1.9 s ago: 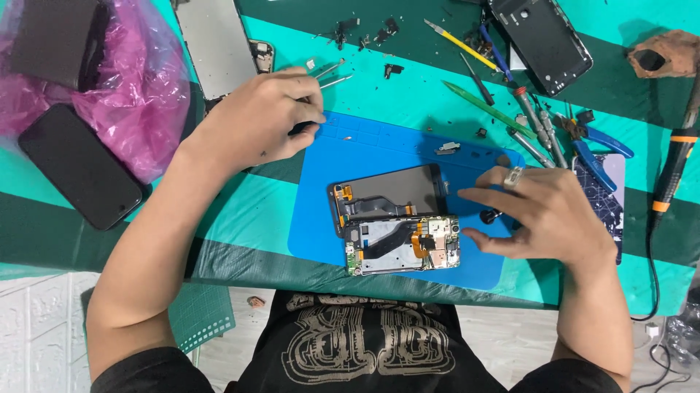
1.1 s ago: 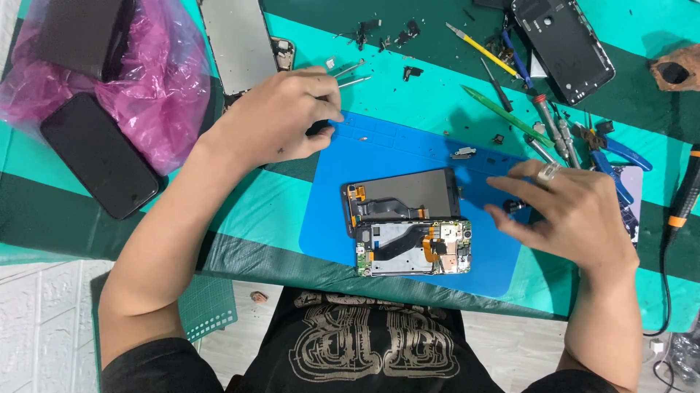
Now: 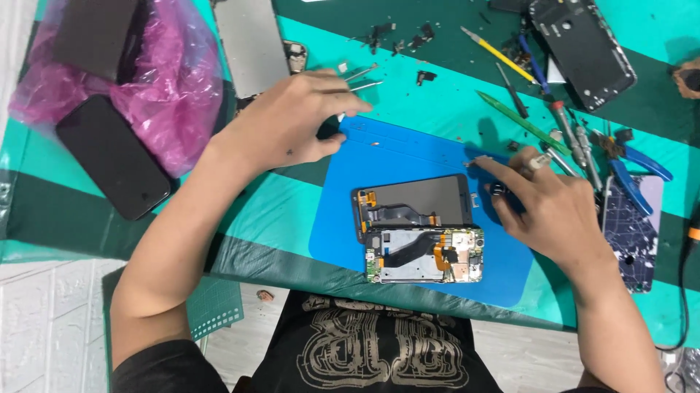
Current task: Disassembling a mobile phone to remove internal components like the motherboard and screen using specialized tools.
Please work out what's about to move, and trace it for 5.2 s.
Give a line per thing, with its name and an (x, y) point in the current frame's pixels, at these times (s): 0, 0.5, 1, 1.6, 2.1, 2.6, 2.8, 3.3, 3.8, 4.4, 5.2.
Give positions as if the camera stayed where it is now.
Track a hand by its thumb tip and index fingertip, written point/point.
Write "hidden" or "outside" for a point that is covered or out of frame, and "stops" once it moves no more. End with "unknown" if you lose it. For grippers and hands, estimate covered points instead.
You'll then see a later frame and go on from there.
black precision screwdriver: (498, 190) (496, 189) (497, 180) (497, 177) (509, 173) (521, 162) (530, 167) (569, 160) (518, 167) (506, 171) (503, 190)
small metal cover plate: hidden hidden hidden hidden (487, 159) (499, 159) (504, 159) (518, 159) (478, 154) stops
left hand: (345, 138)/(369, 109) (338, 138)/(370, 111) (340, 138)/(368, 117) (345, 135)/(369, 121) (345, 134)/(367, 117) (345, 135)/(367, 115) (346, 135)/(368, 114) (347, 135)/(368, 117) (346, 135)/(368, 116) (347, 134)/(368, 117) (424, 284)/(423, 205)
right hand: (495, 188)/(480, 159) (494, 189)/(482, 155) (495, 171)/(485, 155) (502, 167)/(487, 155) (504, 167)/(495, 158) (517, 163)/(505, 152) (514, 156)/(513, 155) (520, 164)/(519, 156) (490, 155)/(491, 149) (480, 167)/(483, 156) (483, 179)/(489, 171)

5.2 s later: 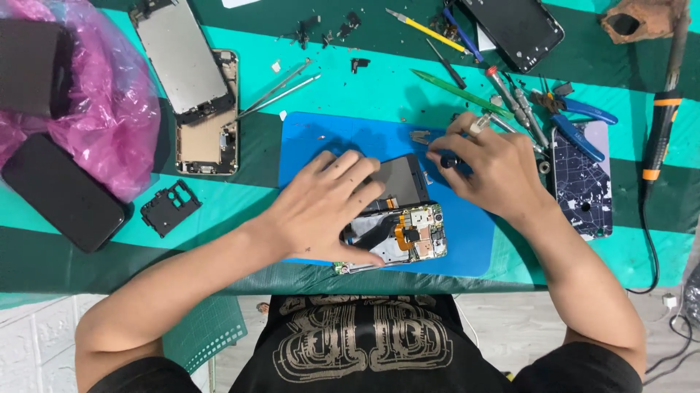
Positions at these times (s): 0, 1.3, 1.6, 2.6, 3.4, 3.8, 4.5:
dark display panel with orange flex cable: (385, 188) (368, 190) (368, 191) (376, 168) (392, 135) (395, 131) (395, 145)
black precision screwdriver: (450, 162) (452, 185) (449, 186) (478, 155) (501, 150) (502, 163) (504, 154)
left hand: (386, 266)/(373, 190) (311, 219)/(345, 182) (315, 230)/(350, 168) (324, 212)/(364, 138) (347, 146)/(329, 87) (322, 129)/(322, 71) (342, 160)/(356, 119)
right hand: (428, 155)/(433, 146) (432, 189)/(426, 175) (434, 189)/(425, 171) (441, 168)/(435, 134) (455, 162)/(463, 144) (450, 176)/(459, 158) (458, 171)/(464, 153)

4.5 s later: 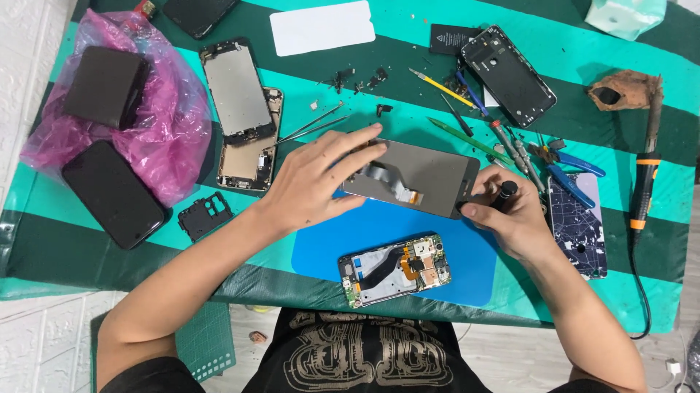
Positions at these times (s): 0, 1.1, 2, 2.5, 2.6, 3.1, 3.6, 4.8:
dark display panel with orange flex cable: (411, 178) (282, 27) (314, 50) stops
phone screen with silver backplate: (237, 91) (237, 91) (237, 91) (236, 81) (239, 78) (310, 93) (397, 165) (412, 162)
black precision screwdriver: (505, 193) (494, 186) (482, 190) (482, 190) (482, 190) (479, 194) (466, 221) (476, 212)
left hand: (365, 186)/(383, 151) (275, 70)/(268, 28) (278, 104)/(237, 63) (279, 101)/(205, 34) (284, 104)/(200, 29) (349, 147)/(272, 64) (382, 214)/(376, 145) (387, 220)/(378, 141)
right hand: (465, 205)/(470, 190) (462, 197)/(458, 193) (455, 199)/(449, 196) (458, 199)/(453, 192) (457, 200)/(452, 193) (450, 205)/(445, 200) (428, 228)/(418, 196) (432, 216)/(436, 183)

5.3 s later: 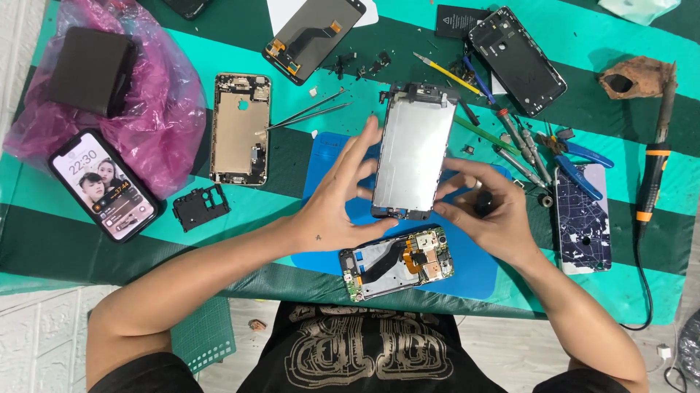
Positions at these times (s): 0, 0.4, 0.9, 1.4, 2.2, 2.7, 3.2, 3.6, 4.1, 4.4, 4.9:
phone screen with silver backplate: (415, 152) (409, 155) (412, 160) (417, 164) (421, 146) (428, 151) (412, 150) (395, 128) (391, 125) (337, 59) (255, 26)
black precision screwdriver: (483, 201) (487, 200) (492, 202) (496, 210) (487, 203) (492, 205) (495, 198) (492, 192) (484, 193) (488, 192) (486, 188)
left hand: (394, 220)/(372, 117) (395, 220)/(378, 113) (399, 226)/(393, 126) (396, 227)/(406, 148) (399, 216)/(405, 168) (385, 199)/(402, 177) (378, 195)/(364, 149) (376, 186)/(344, 118) (384, 189)/(337, 97) (344, 120)/(273, 35) (251, 44)/(215, 11)
right hand: (438, 206)/(444, 163) (440, 206)/(441, 178) (440, 209)/(440, 182) (443, 221)/(442, 186) (436, 202)/(438, 184) (438, 199)/(445, 189) (440, 195)/(448, 187) (448, 190)/(448, 181) (445, 195)/(442, 185) (447, 193)/(446, 183) (451, 190)/(447, 184)

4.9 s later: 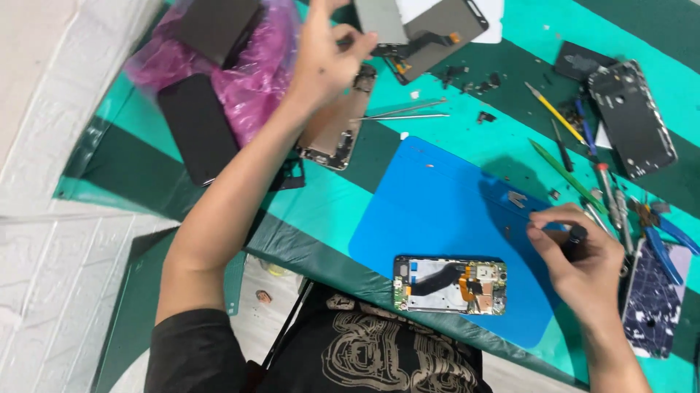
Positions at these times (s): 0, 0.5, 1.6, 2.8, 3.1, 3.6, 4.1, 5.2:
phone chassis with exposed motherboard: (450, 285) (450, 285) (450, 285) (463, 219) (464, 175) (453, 230) (469, 250) (494, 248)
phone screen with silver backplate: (380, 15) (389, 21) (391, 42) stops
black precision screwdriver: (574, 237) (571, 234) (622, 236) (636, 319) (588, 306) (578, 296) (652, 308) (611, 298)
left hand: (374, 32)/outside (369, 36)/(352, 3) (411, 175)/(422, 139) (425, 255)/(456, 186) (436, 193)/(454, 176) (443, 220)/(436, 228) (450, 263)/(435, 259) (442, 170)/(447, 146)
right hand: (532, 228)/(531, 221) (534, 225)/(532, 221) (587, 215)/(594, 207) (618, 323)/(626, 306) (575, 319)/(579, 289) (562, 310)/(565, 278) (636, 314)/(643, 288) (601, 294)/(595, 274)

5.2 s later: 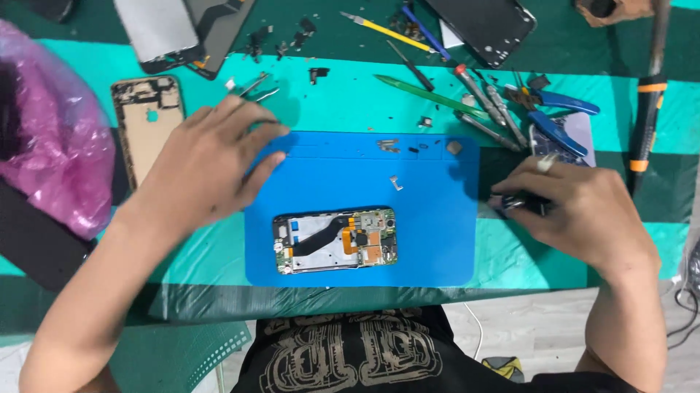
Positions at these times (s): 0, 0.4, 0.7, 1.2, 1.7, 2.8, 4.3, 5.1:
blue silicone repair mat: (361, 209) (361, 209) (363, 207) (363, 217) (361, 242) (363, 260) stops
black precision screwdriver: (518, 202) (473, 144) (480, 144) (489, 149) (491, 178) (501, 184) (512, 170) (509, 196)
left hand: (284, 158)/(279, 129) (259, 130)/(268, 137) (246, 131)/(270, 134) (255, 147)/(280, 139) (256, 181)/(283, 171) (261, 205)/(285, 193) stops
right hand: (510, 201)/(496, 185) (469, 148)/(457, 132) (480, 154)/(460, 137) (465, 160)/(452, 143) (465, 190)/(455, 172) (470, 217)/(472, 209) (475, 192)/(467, 182) (488, 210)/(488, 184)

